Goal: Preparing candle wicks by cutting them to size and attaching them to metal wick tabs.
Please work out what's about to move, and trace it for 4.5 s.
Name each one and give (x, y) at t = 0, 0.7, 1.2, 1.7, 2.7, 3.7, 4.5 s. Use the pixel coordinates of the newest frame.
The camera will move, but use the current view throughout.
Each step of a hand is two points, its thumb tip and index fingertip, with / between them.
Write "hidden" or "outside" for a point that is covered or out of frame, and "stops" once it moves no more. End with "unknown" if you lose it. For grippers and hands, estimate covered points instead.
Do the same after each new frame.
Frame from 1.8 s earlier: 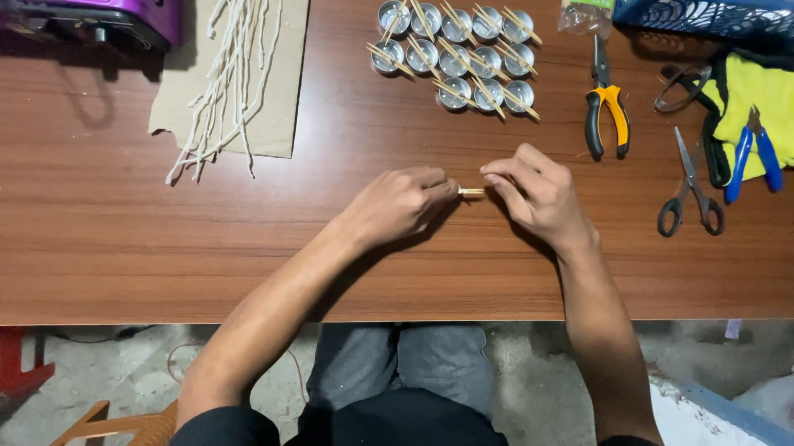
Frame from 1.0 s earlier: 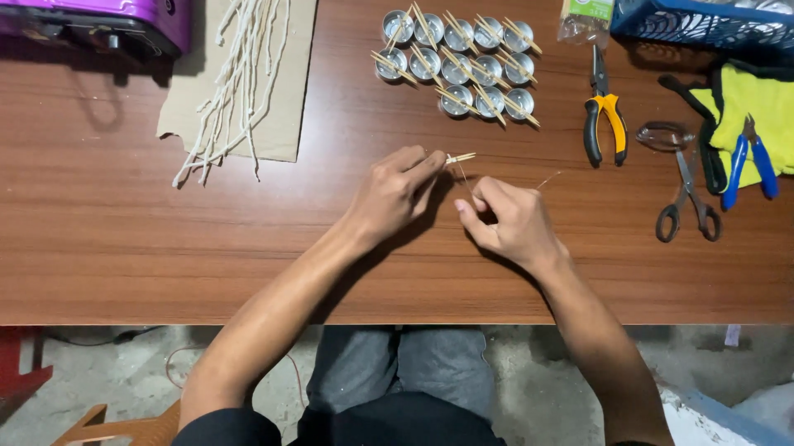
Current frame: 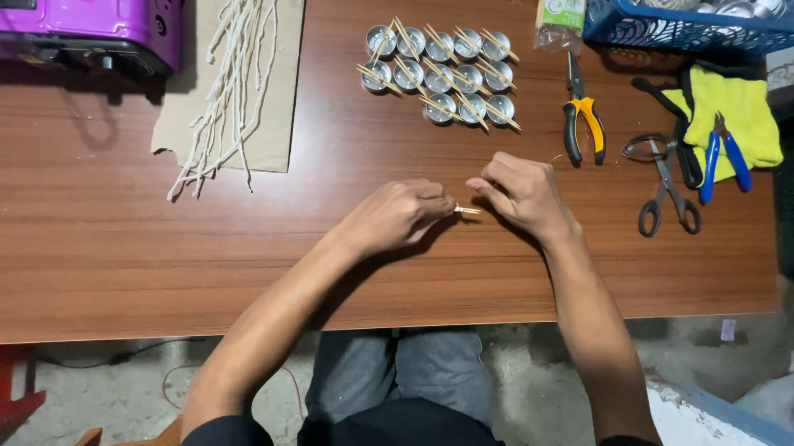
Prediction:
pair of wooden toothpicks with short white wick: (459, 209) (460, 219) (459, 222) (453, 181) (450, 180) (457, 191) (458, 194)
blue-handled flush cutters: (722, 154) (722, 154) (722, 154) (722, 154) (720, 148) (531, 206) (501, 201)
left hand: (448, 213)/(452, 213) (445, 226)/(437, 235) (442, 228)/(454, 229) (440, 191)/(452, 186) (445, 190)/(452, 184) (439, 195)/(442, 197) (441, 197)/(448, 196)
right hand: (469, 180)/(488, 184) (464, 193)/(485, 202) (453, 187)/(472, 195) (474, 166)/(475, 163) (702, 155)/(715, 165) (529, 196)/(528, 223) (498, 188)/(496, 213)

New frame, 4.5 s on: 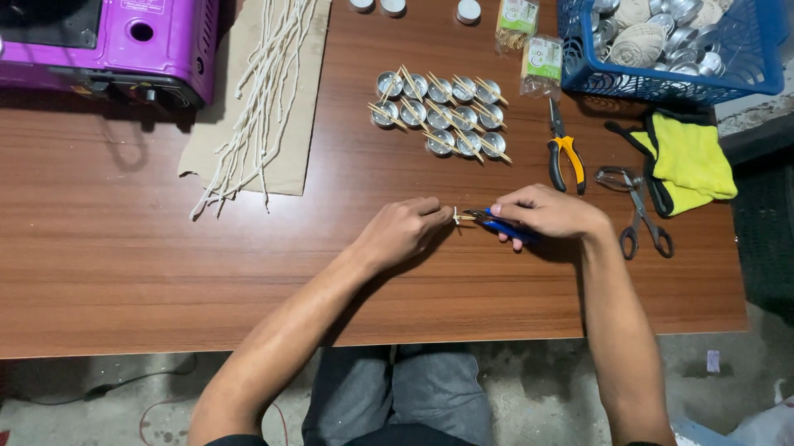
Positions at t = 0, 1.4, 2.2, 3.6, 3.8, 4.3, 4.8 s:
blue-handled flush cutters: (496, 224) (501, 218) (675, 154) (672, 163) stops
right hand: (494, 213)/(492, 236) (493, 206)/(512, 232) (665, 153)/(690, 154) (583, 148)/(595, 137) (598, 152)/(598, 146) (606, 142)/(610, 136) (513, 179)/(511, 175)

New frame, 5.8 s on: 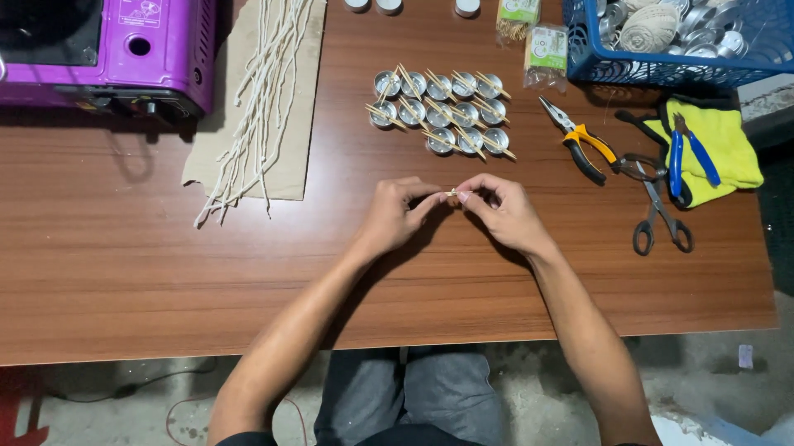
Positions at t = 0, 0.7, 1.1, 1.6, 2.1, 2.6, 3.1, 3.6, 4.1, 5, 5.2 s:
left hand: (443, 196)/(449, 194) (441, 200)/(449, 195) (440, 198)/(448, 196) (439, 202)/(447, 197) (441, 206)/(449, 201) (441, 206)/(448, 200) (440, 203)/(442, 212) (437, 199)/(426, 216) (432, 192)/(423, 213) (437, 193)/(428, 213) (436, 194)/(430, 212)
right hand: (459, 198)/(453, 193) (460, 195)/(454, 201) (455, 205)/(451, 197) (450, 204)/(451, 201) (454, 204)/(452, 204) (457, 199)/(449, 205) (455, 203)/(453, 206) (455, 201)/(450, 200) (579, 171)/(591, 160) (616, 175)/(613, 161) (574, 164)/(584, 139)

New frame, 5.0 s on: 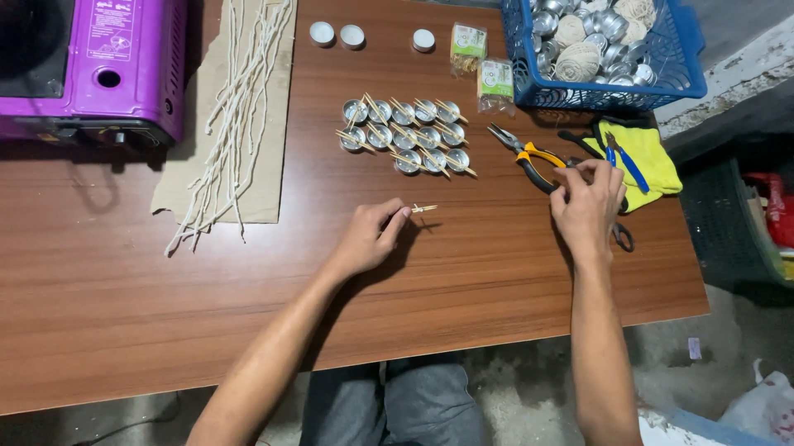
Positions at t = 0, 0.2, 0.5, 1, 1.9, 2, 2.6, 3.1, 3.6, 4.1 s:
pair of wooden toothpicks with short white wick: (418, 209) (419, 211) (417, 210) (417, 210) (412, 203) (408, 199) (405, 194) (409, 199) stops
yellow and black needle-nose pliers: (527, 151) (527, 153) (525, 155) (541, 135) (503, 208) (485, 222) (450, 242) (443, 239) stops
left hand: (406, 211)/(400, 229) (406, 211)/(402, 228) (406, 213)/(400, 229) (406, 213)/(400, 229) (402, 205)/(399, 224) (398, 200)/(398, 219) (395, 196)/(401, 216) (402, 200)/(406, 219) stops
right hand: (563, 187)/(560, 176) (527, 179)/(533, 158) (522, 168)/(529, 146) (551, 139)/(548, 128) (502, 218)/(512, 196) (488, 234)/(493, 211) (455, 259)/(453, 235) (449, 257)/(446, 233) (450, 257)/(447, 238) (438, 248)/(446, 238)

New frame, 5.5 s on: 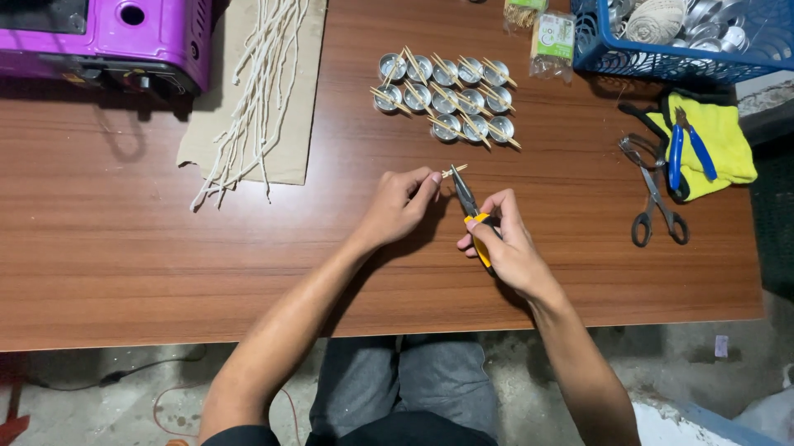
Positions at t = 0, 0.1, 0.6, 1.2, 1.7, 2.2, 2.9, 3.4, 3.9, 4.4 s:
right hand: (474, 223)/(482, 213) (473, 223)/(481, 212) (471, 220)/(482, 216) (467, 230)/(479, 222) (469, 231)/(474, 251) (478, 235)/(466, 248) (475, 233)/(466, 248) (473, 231)/(471, 252) (477, 235)/(463, 241) (474, 238)/(460, 241)

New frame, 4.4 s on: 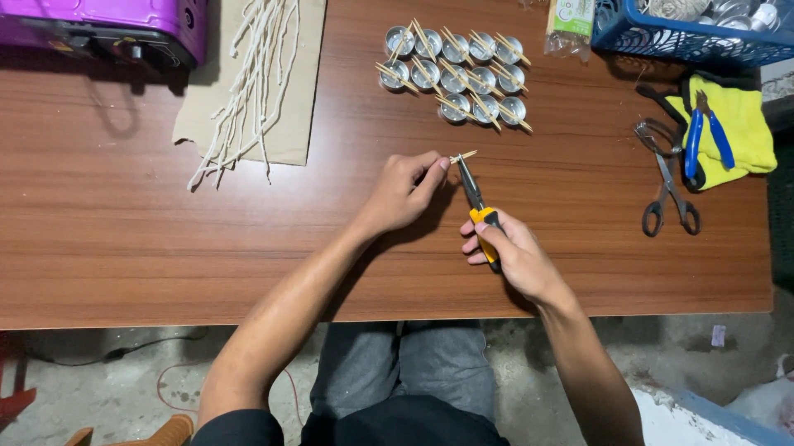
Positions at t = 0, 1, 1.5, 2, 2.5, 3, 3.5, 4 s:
pair of wooden toothpicks with short white wick: (459, 157) (459, 158) (459, 156) (465, 159) (470, 170) (443, 145) (424, 129) (418, 133)
yellow and black needle-nose pliers: (484, 217) (483, 218) (482, 215) (492, 217) (515, 213) (537, 204) (600, 145) (607, 133)
left hand: (448, 161)/(437, 187) (446, 162)/(439, 188) (447, 159)/(439, 186) (449, 160)/(446, 187) (446, 178)/(440, 179) (428, 150)/(420, 178) (405, 135)/(401, 167) (398, 142)/(400, 169)
right hand: (479, 224)/(465, 227) (479, 225)/(466, 227) (473, 219)/(468, 237) (489, 226)/(473, 222) (515, 225)/(496, 221) (540, 212)/(519, 210) (581, 157)/(599, 165) (579, 146)/(609, 153)

